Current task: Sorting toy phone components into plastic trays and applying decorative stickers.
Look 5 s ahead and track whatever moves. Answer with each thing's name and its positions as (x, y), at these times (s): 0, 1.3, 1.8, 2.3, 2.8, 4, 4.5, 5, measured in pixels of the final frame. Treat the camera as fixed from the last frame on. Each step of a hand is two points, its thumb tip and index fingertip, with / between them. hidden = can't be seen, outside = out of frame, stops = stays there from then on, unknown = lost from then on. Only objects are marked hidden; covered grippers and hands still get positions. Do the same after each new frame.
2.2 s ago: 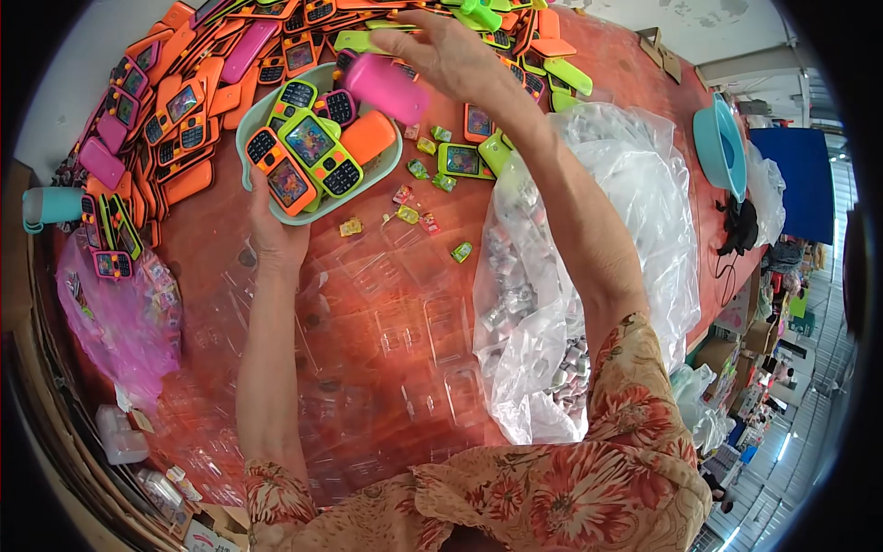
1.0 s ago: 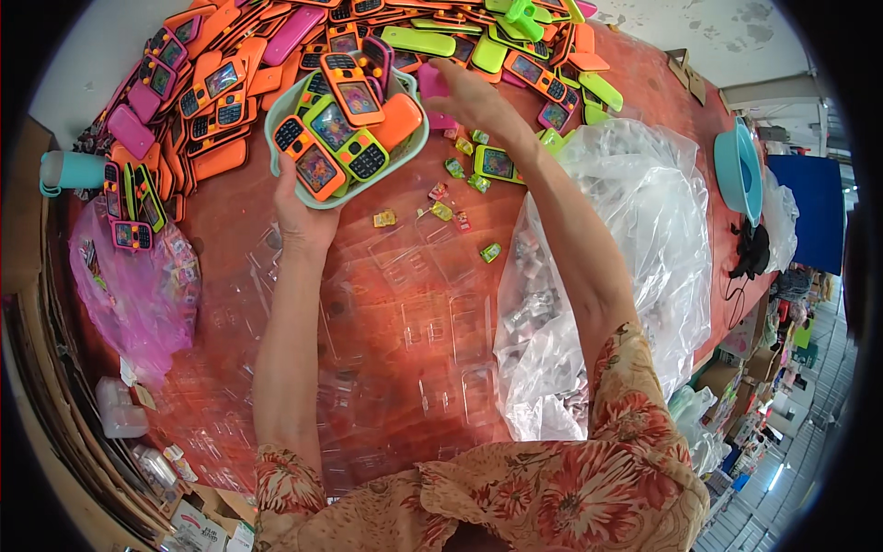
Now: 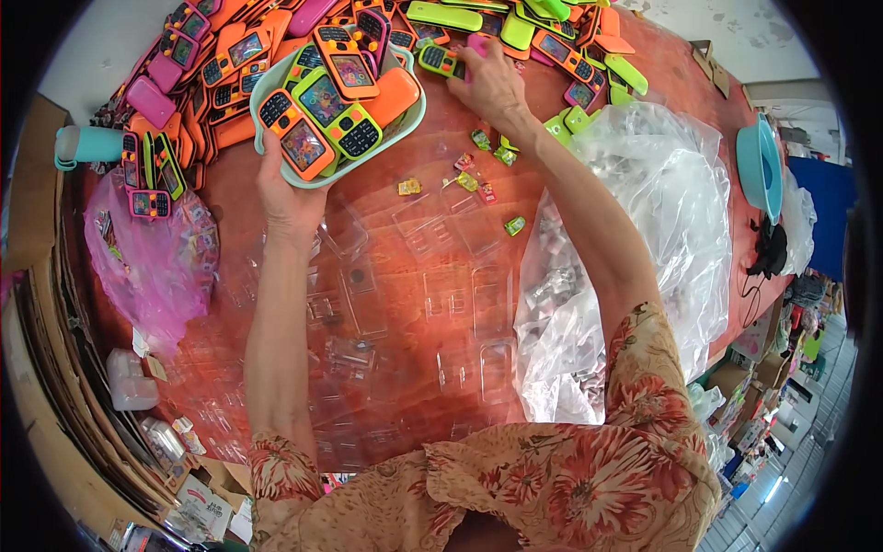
mint green plastic basket: (339, 110) (358, 131) (348, 143) (332, 158) (328, 163) (321, 179) (334, 186) (313, 198)
pink toy phone: (477, 52) (350, 132) (340, 146) (321, 161) (319, 168) (312, 184) (326, 193) (299, 190)
green toy phone: (450, 63) (328, 155) (317, 170) (300, 186) (300, 192) (292, 207) (307, 215) (275, 204)
orange toy phone: (346, 62) (375, 79) (361, 88) (343, 99) (339, 104) (330, 118) (347, 133) (333, 189)
orange toy phone: (392, 97) (417, 118) (406, 129) (389, 140) (386, 147) (378, 161) (392, 173) (364, 173)
pink toy phone: (373, 34) hidden (394, 61) (373, 70) (370, 74) (359, 89) (377, 105) hidden
orange toy phone: (295, 134) (296, 123) (284, 134) (267, 150) (266, 156) (258, 173) (273, 183) hidden
small yellow-green wrapped candy: (468, 181) (468, 181) (468, 181) (468, 181) (432, 178) (465, 102) (465, 102) hidden
small red wrapped candy: (487, 192) (487, 192) (487, 192) (457, 162) (475, 134) (475, 134) (475, 134) hidden
left hand: (266, 132)/(296, 111) (288, 150)/(319, 129) (273, 163)/(302, 141) (255, 183)/(286, 157) (257, 192)/(282, 164) (243, 208)/(271, 183) (265, 214)/(290, 187) (242, 212)/(278, 179)
right hand: (455, 83)/(463, 54) (520, 210)/(518, 205) (483, 161)/(489, 144) (471, 156)/(457, 147) (467, 181)/(456, 173) (507, 121)/(492, 91) (522, 127)/(507, 99) (521, 77)/(533, 63)

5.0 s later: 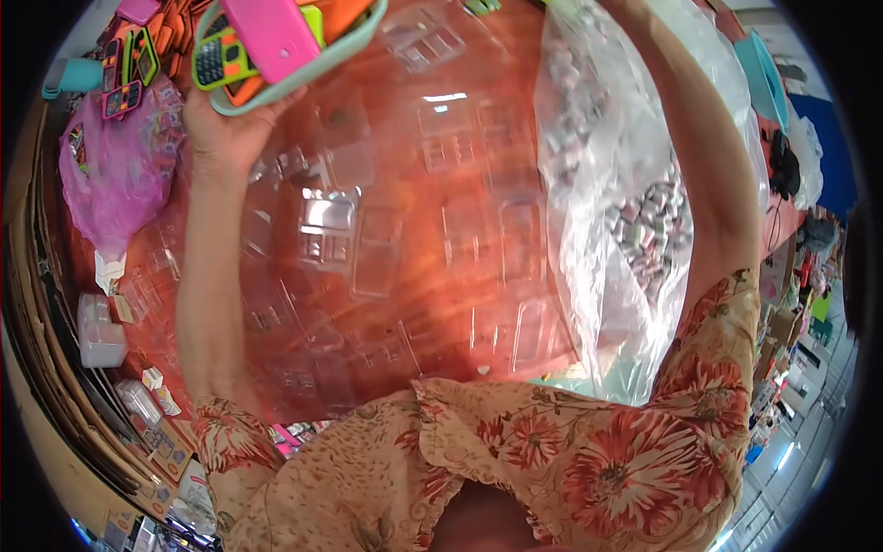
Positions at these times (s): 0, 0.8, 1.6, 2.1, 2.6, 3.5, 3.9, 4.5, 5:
mint green plastic basket: (287, 44) (285, 193) (378, 291) (367, 284) (367, 264) (372, 260) (349, 264) (350, 262) (369, 255)
green toy phone: hidden (565, 306) (552, 302) (541, 380) stops
pink toy phone: (272, 28) (251, 191) (379, 298) (366, 344) (539, 226) (517, 277) stops
green toy phone: (244, 54) (226, 215) (350, 305) (355, 298) (363, 279) (350, 315) (530, 85) (488, 114) (488, 114)
orange toy phone: (309, 17) (280, 143) (399, 275) (384, 270) (364, 264) (372, 246) (328, 245) (332, 242) (417, 292)
orange toy phone: (345, 14) (352, 177) (452, 325) (449, 315) (432, 318) (450, 311) (400, 316) (403, 317) (430, 328)
green toy phone: hidden hidden hidden hidden (341, 251) (353, 239) (344, 269) (349, 268) (372, 256)
pink toy phone: hidden hidden (430, 207) (410, 204) (397, 188) (422, 186) (378, 180) (386, 180) (343, 201)
green toy phone: hidden hidden (326, 242) (319, 239) (311, 226) (331, 217) (291, 223) (298, 220) (314, 210)
orange toy phone: hidden hidden (307, 295) (306, 288) (302, 274) (326, 272) (295, 285) (299, 281) (316, 269)
left hand: (207, 58)/(250, 33) (196, 243)/(231, 192) (306, 324)/(324, 290) (305, 314)/(332, 282) (291, 298)/(329, 258) (304, 290)/(338, 244) (270, 300)/(299, 254) (277, 296)/(302, 251) (290, 290)/(319, 238)
right hand: outside (560, 333)/(576, 321) (539, 324)/(553, 310) (397, 359)/(400, 340) (534, 265)/(567, 233) (387, 319)/(368, 304) (530, 74)/(551, 48) (518, 90)/(519, 75) (337, 175)/(354, 142)

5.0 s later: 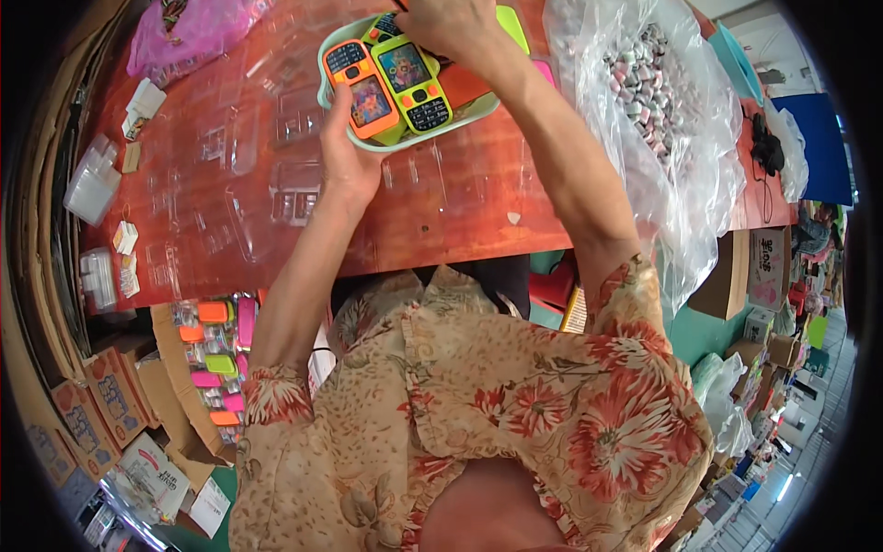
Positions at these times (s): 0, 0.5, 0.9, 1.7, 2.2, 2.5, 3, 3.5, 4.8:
mint green plastic basket: (408, 83) (333, 108) (319, 129) (309, 141) (296, 128) (240, 164) (239, 184) (251, 166) (278, 156)
orange toy phone: (450, 92) (497, 155) (460, 169) (443, 177) stops
orange toy phone: (465, 84) (383, 96) (368, 119) (356, 135) (338, 97) (355, 169) (339, 221) stops
green toy phone: (411, 84) (325, 113) (314, 139) (319, 150) (297, 138) (233, 173) (243, 194) (231, 175) (429, 84)
pink toy phone: (403, 31) (370, 42) (346, 51) (341, 62) (318, 50) (248, 91) (239, 106) (253, 94) (296, 82)
green toy phone: (382, 30) (301, 57) (283, 85) (282, 95) (260, 87) (195, 129) (200, 154) (213, 141) (245, 137)
orange toy phone: (360, 88) (278, 127) (269, 156) (269, 163) (253, 158) (199, 201) (209, 220) (217, 201) (237, 186)
pink toy phone: hidden (352, 62) (334, 86) (330, 97) (311, 85) (238, 115) (241, 142) (252, 125) (285, 119)
left hand: (337, 86)/(367, 75) (252, 131)/(282, 106) (243, 162)/(274, 133) (245, 173)/(269, 145) (225, 168)/(248, 140) (177, 215)/(197, 180) (187, 235)/(203, 201) (198, 215)/(215, 183) (219, 198)/(239, 169)
right hand: (409, 5)/outside (515, 150)/(514, 126) (478, 163)/(490, 146) (392, 129)/(379, 81) (381, 75)/(360, 52) (379, 128)/(376, 107) (356, 153)/(351, 142) (262, 187)/(239, 159) (445, 54)/(435, 41)

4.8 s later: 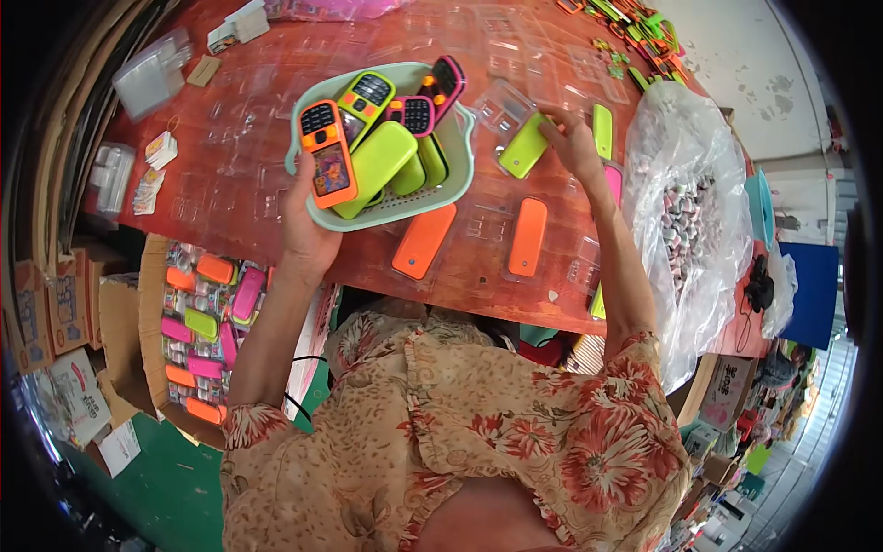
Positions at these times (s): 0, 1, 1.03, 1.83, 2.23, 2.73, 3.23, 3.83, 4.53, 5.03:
mint green plastic basket: (382, 146) (280, 128) (281, 131) (348, 146) (299, 152) (311, 141) (310, 141) (298, 141) (254, 147) (263, 135)
green toy phone: (375, 168) (465, 131) (463, 135) (432, 154) stops
pink toy phone: (440, 90) (317, 58) (320, 62) (416, 72) (460, 58) (432, 65) stops
green toy phone: (359, 110) (248, 108) (252, 109) (323, 114) (280, 128) (296, 117) (295, 114) (270, 128) (332, 54) (332, 54)
orange toy phone: (327, 153) (231, 164) (234, 166) (285, 165) (248, 174) (251, 160) (247, 157) (259, 149) (215, 159) (233, 162)
pink toy phone: (407, 116) (288, 96) (291, 98) (356, 125) (313, 157) (325, 147) (320, 150) (315, 150) (269, 153) (281, 153)
green toy phone: hidden hidden hidden hidden hidden hidden hidden (261, 159) (223, 173) (229, 162)
green toy phone: hidden hidden hidden hidden (345, 137) (354, 127) (359, 138) (344, 139) (291, 125) (313, 144)
left hand: (305, 156)/(334, 137) (206, 165)/(231, 136) (206, 167)/(231, 137) (265, 158)/(295, 137) (225, 180)/(249, 156) (237, 167)/(263, 146) (238, 160)/(270, 140) (228, 162)/(257, 143) (194, 183)/(215, 158) (195, 164)/(224, 140)
right hand: (550, 126)/(547, 110) (480, 106)/(470, 96) (474, 115)/(464, 104) (453, 64)/(440, 45) (454, 39)/(470, 28) (434, 32)/(438, 25) (333, 100)/(306, 85) (321, 89)/(289, 85) (374, 21)/(368, 17) (287, 129)/(244, 140)

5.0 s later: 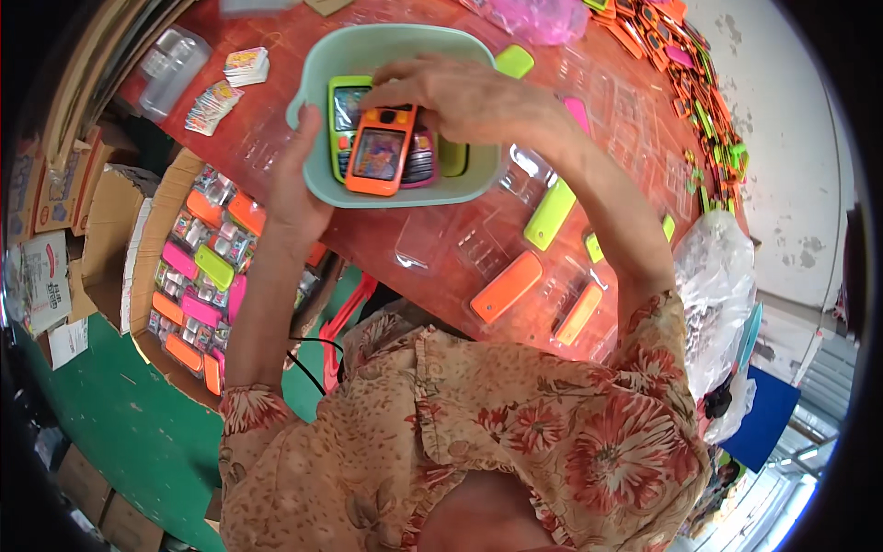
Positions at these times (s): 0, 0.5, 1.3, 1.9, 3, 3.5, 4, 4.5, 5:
mint green plastic basket: (400, 116) (330, 113) (393, 121) (398, 113) (324, 137) (208, 119) (220, 143) (299, 105) (283, 105)
orange toy phone: (382, 145) (508, 110) (476, 141) stops
pink toy phone: (421, 152) (336, 127) (399, 119) (424, 92) (425, 230) stops
green toy phone: (346, 124) (287, 130) (344, 135) (358, 98) (289, 145) (304, 49) (317, 195) stops
green toy phone: hidden hidden hidden hidden (289, 165) (187, 153) (199, 175) (260, 132) (244, 132)
green toy phone: hidden hidden hidden hidden (339, 162) (226, 120) (236, 146) (297, 94) (286, 92)
green toy phone: (453, 156) (382, 109) (442, 98) (456, 92) (373, 157) (253, 91) (261, 119) (338, 86) (327, 84)
left hand: (308, 108)/(346, 94) (239, 124)/(274, 100) (308, 117)/(344, 105) (306, 101)/(351, 89) (248, 147)/(282, 124) (135, 169)/(161, 136) (155, 186)/(184, 157) (225, 133)/(260, 107) (214, 132)/(247, 111)
right hand: (424, 120)/(372, 107) (550, 94)/(530, 73) (414, 182)/(383, 171) (376, 155)/(360, 140) (378, 153)/(339, 136) (371, 11)/outside (361, 134)/(359, 115) (267, 167)/(286, 127) (266, 181)/(266, 153)

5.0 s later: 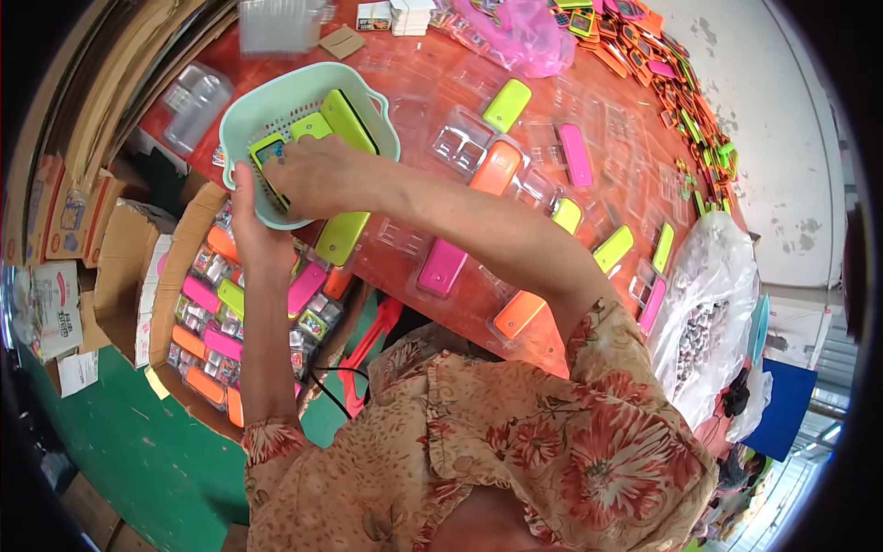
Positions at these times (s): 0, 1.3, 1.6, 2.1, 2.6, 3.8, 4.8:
mint green plastic basket: (309, 144) (292, 147) (313, 141) (314, 124) (291, 134) (487, 123) (562, 137)
green toy phone: (275, 168) (405, 147) stops
green toy phone: (312, 131) (293, 159) (307, 151) (315, 85) (417, 69) hidden (507, 82)
green toy phone: (349, 124) (330, 133) (345, 130) (361, 126) (332, 121) (455, 131) (629, 182)
left hand: (245, 167)/(274, 148) (226, 173)/(255, 153) (249, 164)/(270, 143) (241, 150)/(270, 129) (220, 161)/(249, 140) (438, 118)/(433, 103) (531, 104)/(533, 101)
right hand: (296, 215)/(293, 188) (396, 130)/(390, 124) (341, 111)/(363, 104) (357, 118)/(334, 66) (437, 64)/(412, 56) (481, 157)/(483, 127) (644, 161)/(638, 155)

